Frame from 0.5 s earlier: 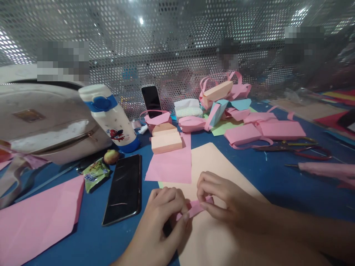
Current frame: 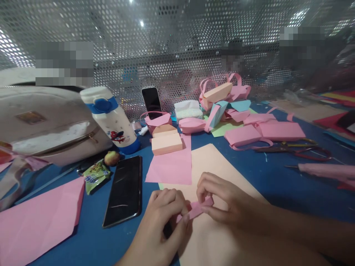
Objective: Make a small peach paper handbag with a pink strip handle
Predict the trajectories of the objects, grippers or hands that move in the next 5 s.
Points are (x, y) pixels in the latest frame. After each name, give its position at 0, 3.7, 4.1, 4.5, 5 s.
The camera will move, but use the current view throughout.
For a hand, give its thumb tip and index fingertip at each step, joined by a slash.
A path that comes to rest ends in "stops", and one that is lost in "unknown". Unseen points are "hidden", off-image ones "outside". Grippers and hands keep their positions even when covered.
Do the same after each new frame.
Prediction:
pink paper strip: (195, 209) (187, 213) (187, 207) (187, 206) (190, 205)
left hand: (187, 213)/(184, 228) outside/(196, 249) (185, 242)/(191, 222) (184, 242)/(190, 219) (182, 233)/(188, 217)
right hand: (205, 206)/(205, 207) (206, 212)/(196, 215) (202, 210)/(192, 211) (203, 210)/(191, 209) (202, 207)/(193, 202)

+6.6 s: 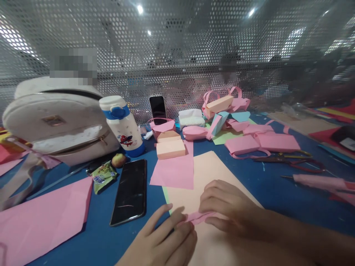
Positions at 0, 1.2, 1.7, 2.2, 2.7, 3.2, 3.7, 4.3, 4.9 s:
pink paper strip: (198, 217) (197, 217) (197, 218) (195, 218) (196, 217) (196, 217) (201, 215) (197, 217) (201, 225)
left hand: (190, 240)/(198, 233) (192, 242)/(199, 233) (194, 244)/(199, 233) (194, 243)/(199, 233) (194, 243)/(198, 232) (193, 244)/(199, 233) (182, 234)/(193, 230) (188, 248)/(193, 248) (188, 262)/(201, 247)
right hand: (206, 218)/(201, 216) (203, 215)/(201, 218) (204, 221)/(203, 220) (207, 221)/(199, 219) (211, 216)/(199, 220) (210, 218)/(201, 223) (202, 229)/(204, 213) (208, 216)/(211, 223) (199, 225)/(199, 220)

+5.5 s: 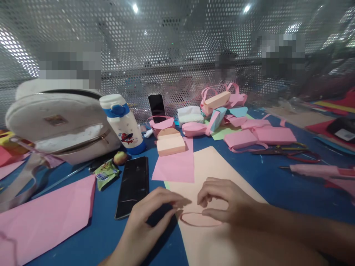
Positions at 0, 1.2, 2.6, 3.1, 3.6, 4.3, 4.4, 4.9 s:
pink paper strip: (201, 219) (200, 216) (214, 173) (210, 182) (202, 205) (206, 208) (206, 208) (200, 211)
left hand: (176, 205)/(186, 203) (197, 212)/(200, 217) unknown
right hand: (202, 213)/(201, 208) (204, 208)/(205, 210) (213, 167)/(215, 174) (208, 177)/(211, 181) (204, 198)/(205, 200) (202, 206)/(205, 204) (202, 205)/(206, 204) (205, 210)/(204, 205)

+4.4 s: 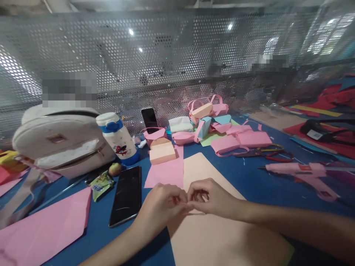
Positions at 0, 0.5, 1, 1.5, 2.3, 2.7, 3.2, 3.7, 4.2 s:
pink paper strip: (190, 209) (185, 212) (187, 210) (187, 210) (186, 210) (184, 209) (183, 209) (180, 208) (185, 209)
left hand: (190, 205)/(184, 211) (184, 205)/(180, 213) (188, 204)/(183, 209) (187, 203)/(185, 209) (186, 203)/(184, 208) (180, 196)/(181, 203) (179, 196)/(179, 203) (177, 189)/(176, 197) (177, 197)/(173, 205)

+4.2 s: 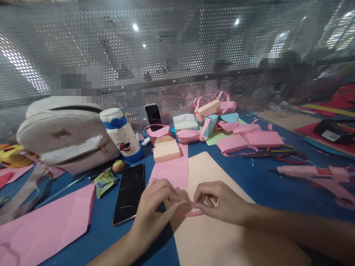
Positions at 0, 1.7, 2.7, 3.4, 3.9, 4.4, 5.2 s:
pink paper strip: (191, 211) (187, 215) (195, 211) (193, 215) (193, 216) (193, 214) (199, 215)
left hand: (183, 197)/(179, 207) (167, 251)/(185, 230) (179, 214)/(183, 219) (181, 232)/(187, 230) unknown
right hand: (195, 206)/(196, 207) (193, 213)/(195, 215) (205, 203)/(204, 207) (213, 216)/(201, 215) (220, 212)/(209, 210) (227, 209)/(206, 206) unknown

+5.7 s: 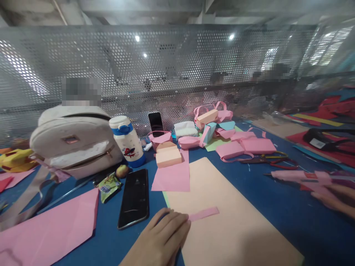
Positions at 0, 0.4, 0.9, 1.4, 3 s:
pink hot glue gun: (279, 184) (252, 189) (214, 195) (207, 199) hidden
left hand: (176, 234)/(194, 222) (177, 236)/(188, 224) stops

